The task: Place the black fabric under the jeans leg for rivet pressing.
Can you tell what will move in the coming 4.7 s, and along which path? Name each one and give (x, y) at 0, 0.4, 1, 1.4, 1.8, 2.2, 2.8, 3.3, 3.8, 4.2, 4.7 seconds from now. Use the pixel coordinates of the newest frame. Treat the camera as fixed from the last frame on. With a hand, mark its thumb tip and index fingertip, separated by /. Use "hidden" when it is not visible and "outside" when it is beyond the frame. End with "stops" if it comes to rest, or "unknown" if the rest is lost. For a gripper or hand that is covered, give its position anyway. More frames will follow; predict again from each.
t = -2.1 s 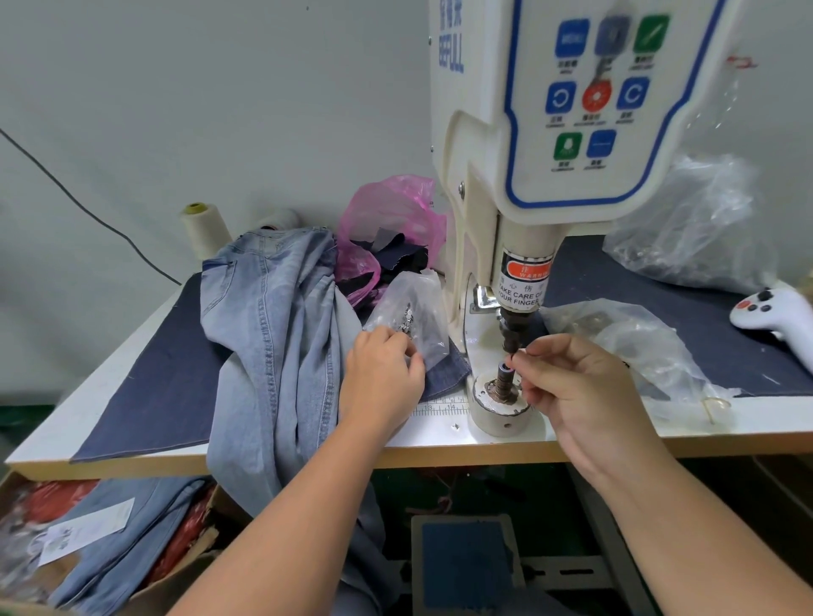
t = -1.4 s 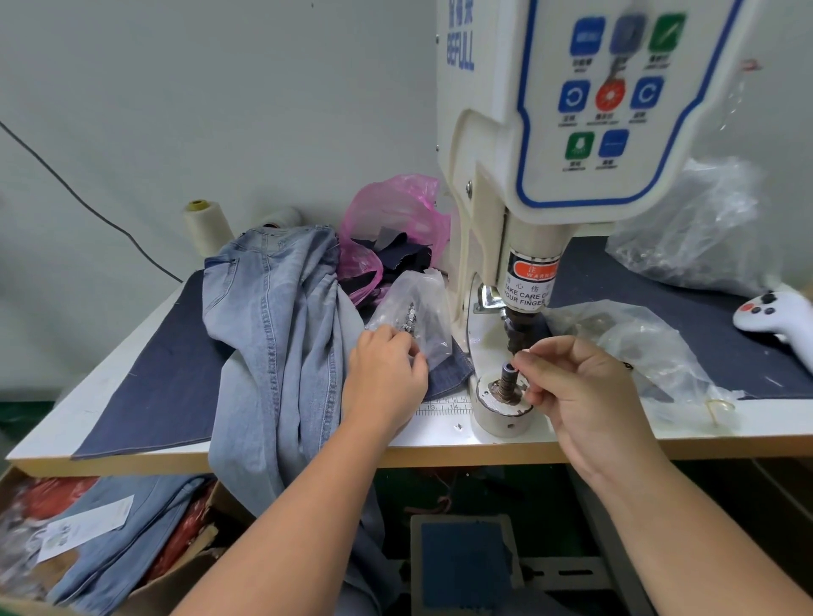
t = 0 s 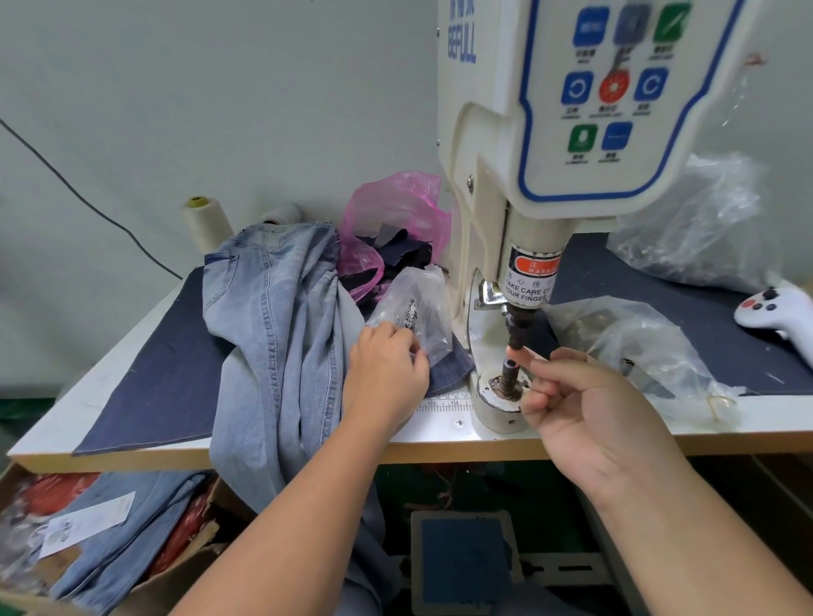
light blue jeans: (282, 353) (282, 353) (282, 353) (282, 353) (310, 363) (322, 369) (441, 401) (596, 433) (625, 480) (605, 485) (597, 495)
left hand: (417, 343)/(413, 350) (417, 344)/(413, 350) (419, 344)/(414, 347) (335, 274)/(325, 270) (312, 310)/(277, 294) (266, 272)/(246, 260) (510, 522)/(542, 473) (481, 429)/(469, 418) (569, 464)/(539, 460) (614, 464)/(554, 475) (614, 505)/(558, 506)
right hand: (522, 368)/(549, 355) (523, 374)/(561, 364) (530, 391)/(564, 379) (536, 425)/(561, 417) (515, 437)/(515, 429) (467, 421)/(456, 429) (472, 401)/(449, 369) (626, 432)/(610, 385) (723, 456)/(626, 383) (636, 486)/(592, 417) (630, 481)/(661, 419)

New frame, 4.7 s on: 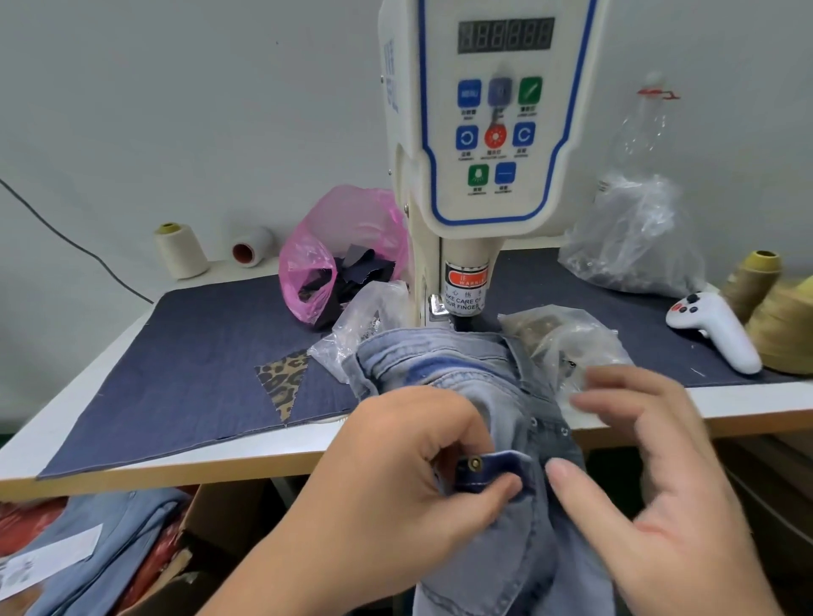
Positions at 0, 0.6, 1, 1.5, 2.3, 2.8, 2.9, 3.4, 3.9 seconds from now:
light blue jeans: (508, 470) (507, 496) (519, 475) (540, 483) (545, 506) (537, 479) (528, 460) (489, 492) (500, 488)
left hand: (518, 476)/(467, 478) (501, 487)/(480, 430) (477, 475)/(451, 363) (456, 428)/(471, 429) (505, 428)/(513, 405) (523, 404)/(492, 387) (575, 490)/(547, 407) (426, 471)/(458, 444) (425, 437)/(409, 379)
right hand: (538, 458)/(557, 403) (554, 482)/(536, 504) (576, 402)/(541, 393) (642, 383)/(624, 399) (591, 444)/(527, 407) (538, 415)/(561, 359) (507, 415)/(544, 359) (534, 446)/(527, 392) (548, 438)/(521, 426)

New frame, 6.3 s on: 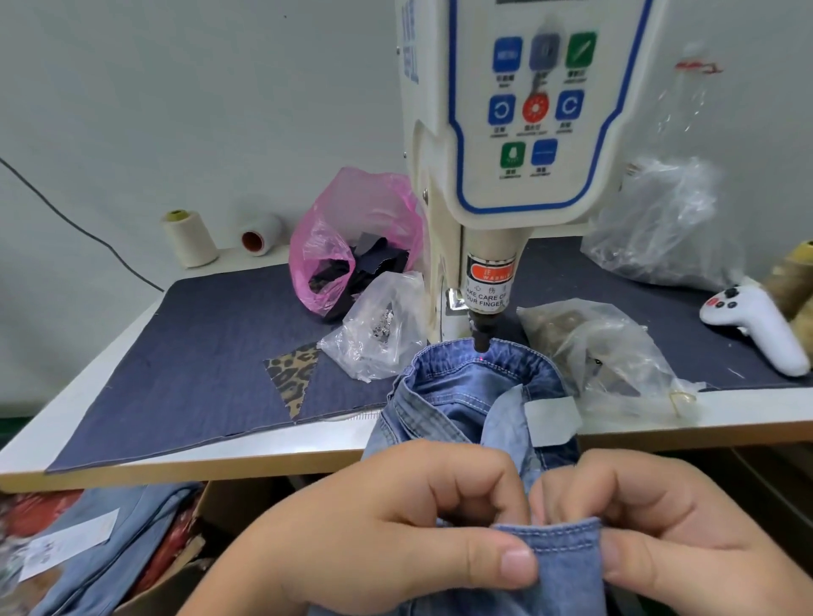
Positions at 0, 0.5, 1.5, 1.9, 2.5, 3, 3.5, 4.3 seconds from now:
light blue jeans: hidden hidden (534, 504) (524, 537) (482, 514) (472, 475) (483, 465) (485, 467)

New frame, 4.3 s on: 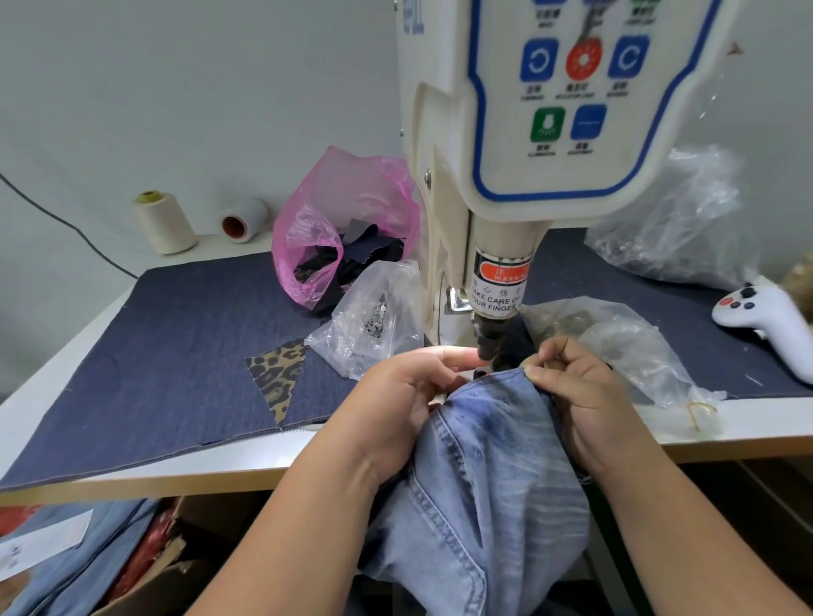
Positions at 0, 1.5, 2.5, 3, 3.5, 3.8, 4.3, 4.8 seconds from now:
left hand: (457, 388)/(500, 372) (449, 386)/(449, 400) (451, 392)/(444, 402) (452, 395)/(441, 403) (454, 394)/(440, 406) (454, 395)/(439, 404) (450, 392)/(445, 398) (450, 392)/(448, 399)

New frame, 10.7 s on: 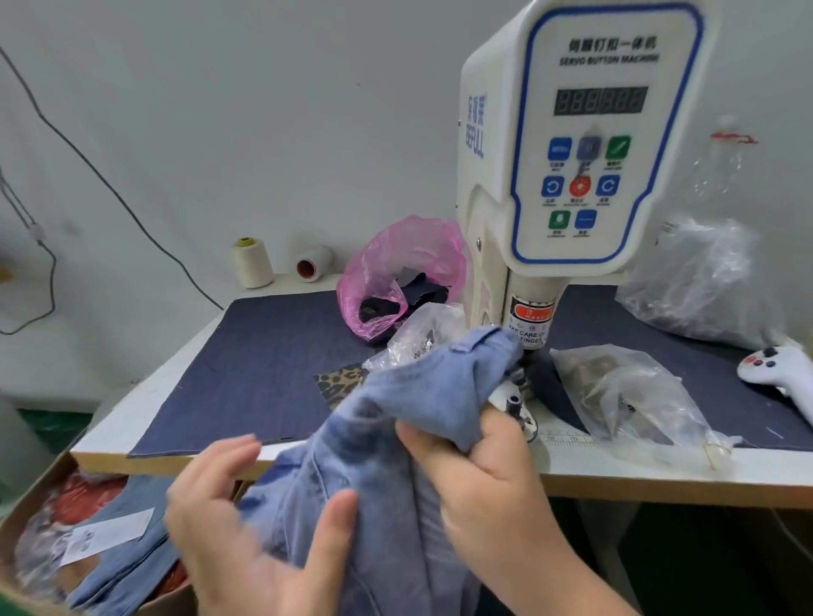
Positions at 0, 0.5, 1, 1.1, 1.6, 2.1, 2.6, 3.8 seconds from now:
light blue jeans: (381, 476) (330, 392) (319, 420) (320, 418) (294, 402) stops
left hand: (374, 480)/(281, 422) (299, 332)/(289, 323) (305, 337)/(298, 320) (328, 349)/(311, 324) (415, 359)/(427, 354) (417, 362)/(422, 365) (417, 350)/(419, 352) (506, 388)/(509, 400)
right hand: (392, 414)/(380, 399) (356, 443)/(348, 397) (557, 466)/(550, 453) (606, 442)/(592, 434) (619, 412)/(610, 422) (625, 408)/(626, 434) (631, 414)/(628, 421) (629, 417)/(629, 424)

